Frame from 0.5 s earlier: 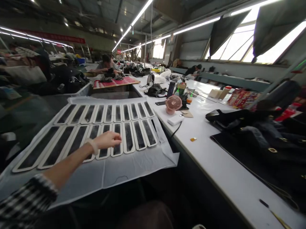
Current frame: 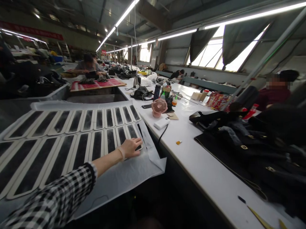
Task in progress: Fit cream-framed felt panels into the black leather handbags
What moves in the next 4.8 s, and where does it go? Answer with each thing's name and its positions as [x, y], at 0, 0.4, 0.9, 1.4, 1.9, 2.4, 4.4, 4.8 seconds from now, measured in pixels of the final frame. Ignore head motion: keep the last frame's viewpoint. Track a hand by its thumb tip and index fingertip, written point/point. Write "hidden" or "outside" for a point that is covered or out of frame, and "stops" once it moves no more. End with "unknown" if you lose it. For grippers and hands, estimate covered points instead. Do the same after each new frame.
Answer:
cream-framed dark felt panel: [134, 137] [132, 136] [130, 133] [134, 138] [147, 135] [143, 122] outside outside
left hand: [140, 151]/[143, 142] [134, 143]/[137, 139] [136, 160]/[134, 142] [122, 156]/[131, 141] [133, 157]/[133, 148] [131, 143]/[130, 143] outside unknown

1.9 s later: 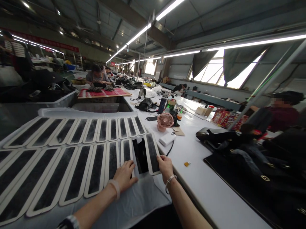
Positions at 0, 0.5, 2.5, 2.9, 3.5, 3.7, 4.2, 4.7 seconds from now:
cream-framed dark felt panel: [153, 153] [151, 139] hidden hidden hidden hidden hidden hidden
left hand: [136, 179]/[137, 167] [135, 163]/[134, 162] outside unknown
right hand: [152, 155]/[154, 163] [155, 148]/[155, 156] unknown

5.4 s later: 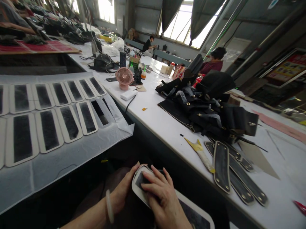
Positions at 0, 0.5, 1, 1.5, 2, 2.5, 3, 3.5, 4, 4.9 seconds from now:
cream-framed dark felt panel: [171, 202] [166, 202] [173, 207] [168, 204] [167, 205] [170, 205] [170, 208] [174, 209] [174, 205] [175, 204]
black leather handbag: [143, 211] [149, 216] [157, 222] [152, 215] [161, 227] outside outside outside outside [173, 228]
left hand: [139, 162]/[148, 167] [151, 169]/[152, 168] [157, 174]/[154, 171] [157, 175]/[155, 170] [153, 174]/[154, 162] [175, 201]/[200, 211] [176, 228]/[210, 227] outside [183, 225]/outside [187, 228]/outside
right hand: [151, 194]/[139, 187] [167, 179]/[163, 178] [167, 179]/[163, 184] [160, 169]/[163, 180] [153, 168]/[154, 173] [213, 208]/[198, 207] outside [204, 221]/[183, 207] [202, 215]/[188, 217] [205, 214]/[191, 212]

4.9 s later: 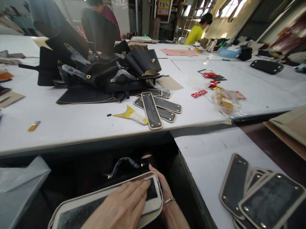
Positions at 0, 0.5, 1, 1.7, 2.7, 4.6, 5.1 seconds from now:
cream-framed dark felt panel: [108, 207] [99, 215] [98, 217] [114, 207] [107, 215] [105, 213] [113, 209]
black leather handbag: [127, 216] [125, 227] outside outside outside outside outside
left hand: [129, 211]/[151, 193] [137, 216]/[160, 200] [139, 227]/[150, 208] [148, 177]/[155, 181] [147, 178]/[154, 181] [146, 176]/[153, 179] [73, 172]/[91, 158]
right hand: [150, 163]/[142, 174] [151, 165]/[141, 177] [160, 171]/[152, 175] [154, 190]/[161, 203] [152, 194]/[157, 183] [151, 179]/[150, 171] [138, 188]/[143, 171]

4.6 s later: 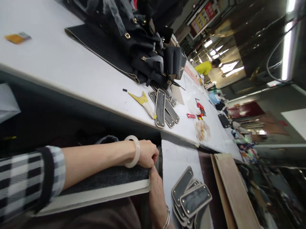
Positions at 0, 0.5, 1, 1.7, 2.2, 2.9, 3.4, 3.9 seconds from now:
cream-framed dark felt panel: [98, 184] [113, 183] [108, 195] [100, 199] [105, 194] [117, 188] [119, 183] [119, 182]
black leather handbag: [105, 204] [111, 206] [79, 217] [72, 228] outside outside [84, 223] [93, 213]
left hand: [149, 164]/[154, 169] [101, 138]/[111, 130] [47, 173]/[82, 174] [30, 185]/[64, 162] [28, 191]/[65, 166] [43, 185]/[72, 171] [42, 186]/[67, 176] [46, 191]/[69, 177]
right hand: [153, 168]/[146, 160] [152, 172]/[152, 160] [56, 198]/[36, 198] [50, 204]/[32, 202] [53, 202]/[39, 202] [56, 201]/[41, 198] [59, 201]/[41, 194] [60, 200]/[42, 188]

